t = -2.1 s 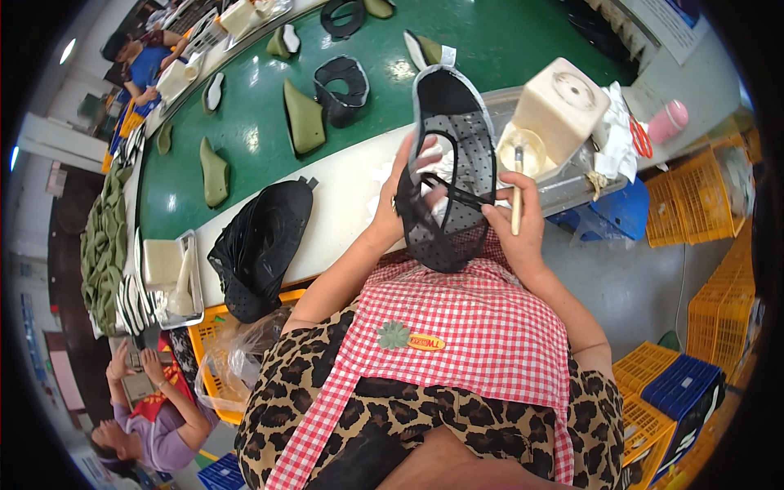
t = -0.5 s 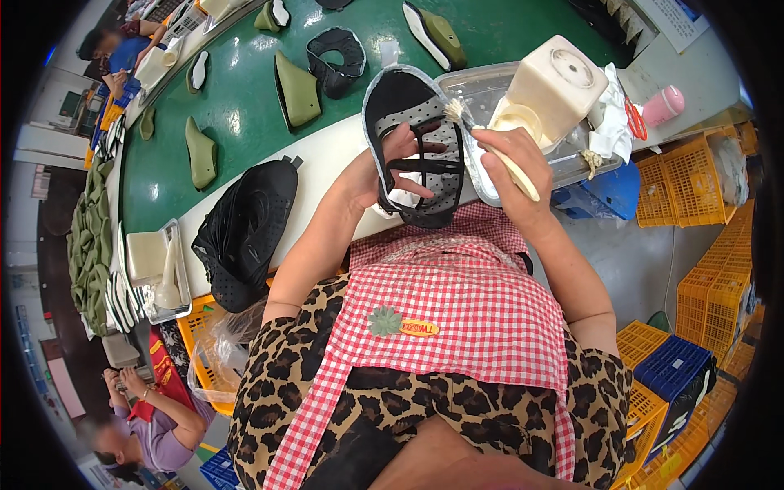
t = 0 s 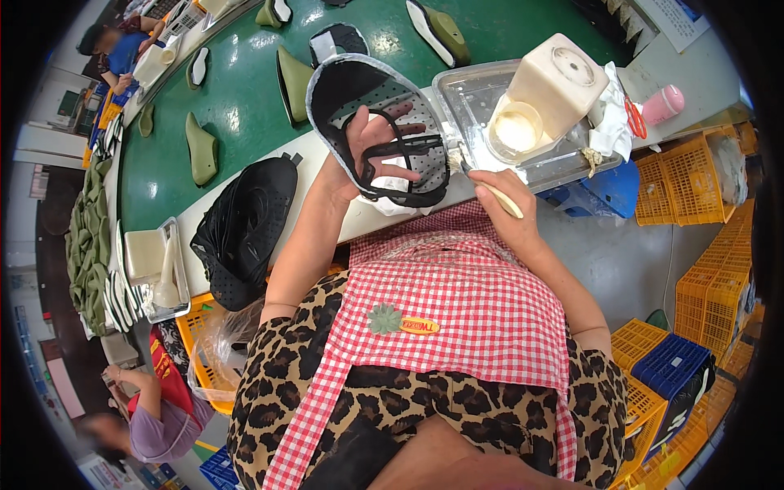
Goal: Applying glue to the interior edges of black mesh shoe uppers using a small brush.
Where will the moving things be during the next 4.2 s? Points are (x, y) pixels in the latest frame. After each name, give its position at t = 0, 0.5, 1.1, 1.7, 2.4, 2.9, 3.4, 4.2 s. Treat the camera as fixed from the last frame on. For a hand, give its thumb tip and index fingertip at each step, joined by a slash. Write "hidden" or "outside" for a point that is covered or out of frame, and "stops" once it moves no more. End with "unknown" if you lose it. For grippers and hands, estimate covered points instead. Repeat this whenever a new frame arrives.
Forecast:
small glue brush with pale handle: (488, 186) (485, 182) (485, 185) (481, 198) (475, 215) (475, 241) (494, 192) (501, 193)
black dotted mesh shoe upper: (379, 130) (375, 127) (393, 141) (412, 187) (403, 181) (406, 177) (396, 186) (400, 166)
left hand: (361, 101)/(413, 109) (353, 101)/(413, 112) (378, 117)/(420, 110) (407, 160)/(438, 129) (396, 157)/(420, 116) (404, 149)/(413, 113) (368, 152)/(416, 136) (379, 139)/(417, 135)
right hand: (479, 189)/(475, 174) (477, 183)/(476, 169) (475, 188)/(473, 176) (468, 196)/(465, 189) (466, 214)/(457, 205) (469, 250)/(454, 236) (481, 191)/(473, 183) (498, 186)/(483, 183)

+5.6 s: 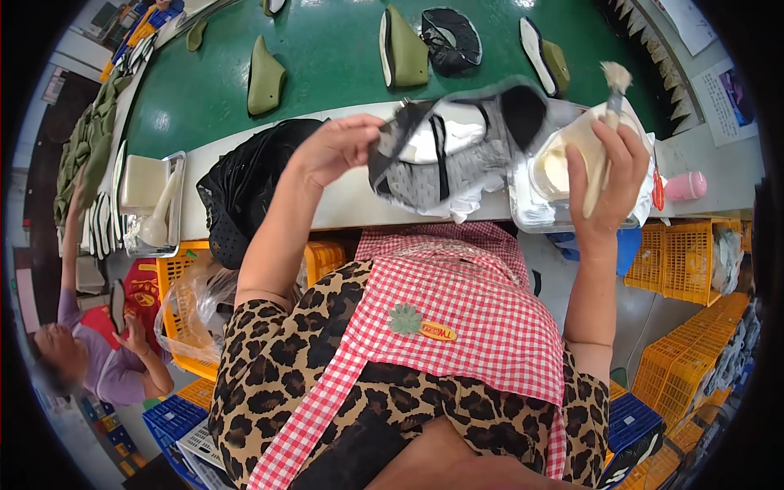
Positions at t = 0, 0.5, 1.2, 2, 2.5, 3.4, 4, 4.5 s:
small glue brush with pale handle: (605, 137) (542, 190) (521, 196) (569, 152) (549, 211) (565, 190) (561, 201) (554, 224)
black dotted mesh shoe upper: (456, 147) (302, 54) (328, 56) stops
black dotted mesh shoe upper: (245, 178) (245, 178) (273, 176) (437, 198) (448, 258) (448, 203) (468, 189) (452, 198)
left hand: (375, 132)/(386, 127) (270, 48)/(270, 53) (271, 157)/(255, 151) (388, 136)/(387, 121) (460, 238)/(485, 194) (487, 189)/(495, 198) (500, 179)/(503, 186) (481, 151)/(490, 156)
right hand: (565, 144)/(585, 120) (523, 196)/(535, 176) (511, 199)/(513, 181) (528, 166)/(554, 137) (519, 220)/(535, 192) (558, 185)/(561, 179) (549, 199)/(553, 188) (546, 221)/(548, 212)

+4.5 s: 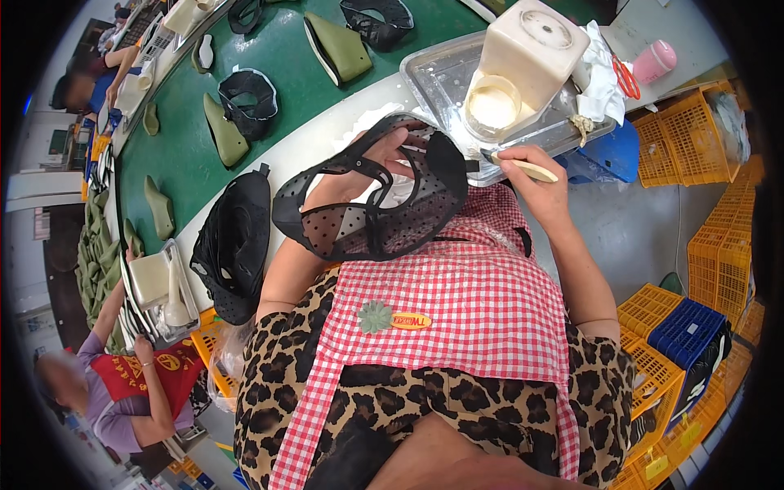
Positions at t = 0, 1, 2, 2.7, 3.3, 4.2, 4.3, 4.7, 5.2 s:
small glue brush with pale handle: (514, 164) (524, 151) (496, 183) (468, 156) (507, 114) (475, 148) (472, 154) (490, 166) (483, 152)
black dotted mesh shoe upper: (371, 192) (388, 192) (394, 167) (404, 156) (411, 148) (394, 147) (393, 146) (376, 137) (365, 145)
left hand: (403, 127)/(421, 125) (398, 122)/(419, 111) (372, 97)/(390, 79) (387, 105)/(400, 91) (398, 116)/(408, 110) (375, 97)/(380, 100) (369, 99)/(376, 98) (350, 105)/(356, 97) (333, 112)/(373, 125)
right hand: (503, 164)/(503, 155) (512, 150)/(514, 142) (487, 183)/(484, 174) (456, 155)/(459, 149) (491, 116)/(491, 98) (464, 148)/(463, 133) (462, 154)/(460, 141) (483, 165)/(480, 152) (478, 154)/(478, 144)

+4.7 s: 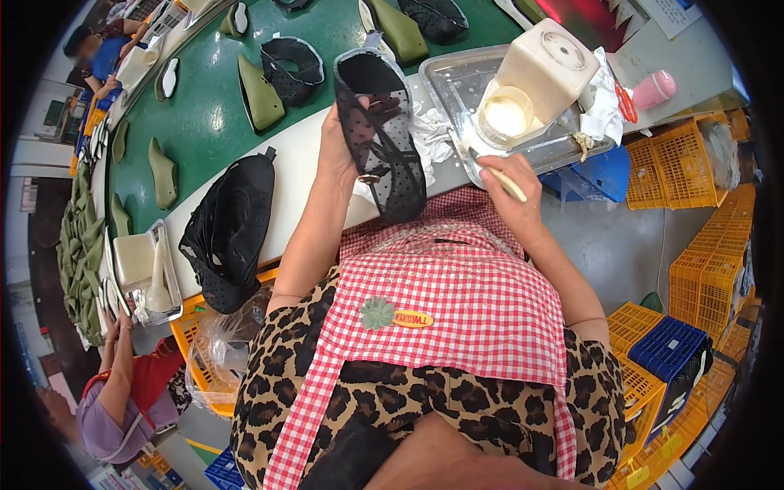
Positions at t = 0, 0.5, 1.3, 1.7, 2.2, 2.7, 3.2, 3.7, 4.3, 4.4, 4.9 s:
small glue brush with pale handle: (492, 173) (486, 160) (478, 159) (485, 171) (470, 181) (479, 176) (467, 172) (473, 169) (468, 169) (463, 173) (476, 168)
black dotted mesh shoe upper: (380, 135) (367, 141) (376, 124) (366, 123) (354, 121) (355, 129) (362, 148) (382, 164) (383, 183) (387, 183) (384, 199)
left hand: (362, 98)/(369, 92) (345, 103)/(380, 122) (360, 94)/(410, 102) unknown
right hand: (485, 171)/(484, 159) (480, 161)/(481, 151) (468, 163)/(468, 148) (475, 173)/(475, 159) (464, 181)/(460, 168) (468, 177)/(468, 164) (457, 176)/(457, 163) (463, 173)/(461, 161) (457, 170)/(457, 159) (453, 174)/(453, 165) (462, 171)/(456, 166)

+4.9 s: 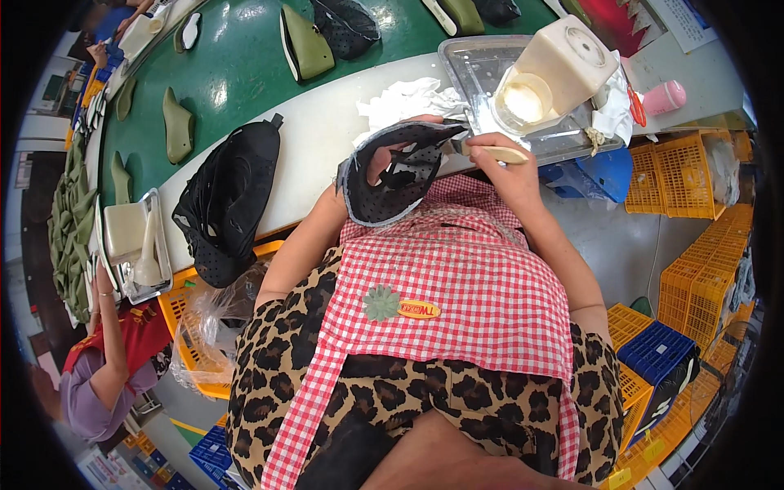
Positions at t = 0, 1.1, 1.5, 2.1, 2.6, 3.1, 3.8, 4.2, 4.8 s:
small glue brush with pale handle: (488, 151) (474, 187) (489, 150) (478, 169) (523, 97) (515, 63) (523, 79) (498, 118) (489, 133)
black dotted mesh shoe upper: (394, 173) (384, 144) (389, 160) (386, 155) (412, 140) (424, 118) (300, 47) (236, 65) (236, 65)
left hand: (379, 147)/(435, 120) (362, 134)/(408, 100) (363, 136)/(416, 110) (356, 134)/(415, 112) (398, 127)/(419, 117) (354, 143)/(374, 114) (257, 58)/(262, 51) (216, 73)/(217, 72) (217, 200)/(206, 198)
right hand: (473, 152)/(467, 147) (465, 194)/(458, 184) (475, 150)/(470, 139) (465, 171)/(462, 165) (492, 129)/(488, 99) (495, 60)/(475, 33) (504, 90)/(508, 64) (488, 128)/(488, 107) (471, 131)/(467, 116)

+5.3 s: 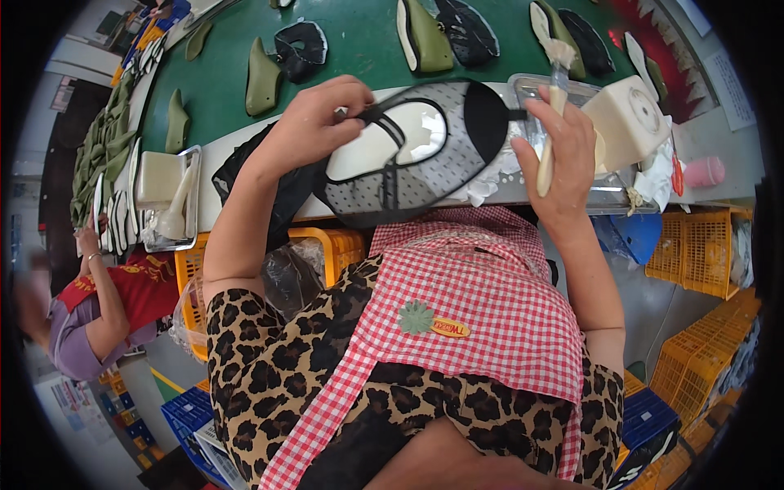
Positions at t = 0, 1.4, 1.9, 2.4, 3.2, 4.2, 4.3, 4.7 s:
small glue brush with pale handle: (552, 120) (544, 171) (584, 200) (559, 187) (556, 189) (582, 200) (583, 203) (575, 191)
black dotted mesh shoe upper: (414, 153) (435, 215) (444, 186) (458, 185) (447, 209) (478, 168) (475, 165) (469, 178)
left hand: (353, 124)/(342, 115) (484, 178)/(495, 185) (487, 174)/(500, 178) (498, 178)/(505, 179) (490, 159)/(503, 158) (510, 122)/(522, 122) (503, 120)/(520, 119) (498, 114)/(511, 113)
right hand: (514, 139)/(532, 103) (537, 169)/(540, 159) (579, 195)/(574, 192) (546, 187)/(553, 174) (545, 190)/(552, 178) (577, 197)/(583, 190) (579, 200)/(586, 193) (567, 188)/(574, 180)

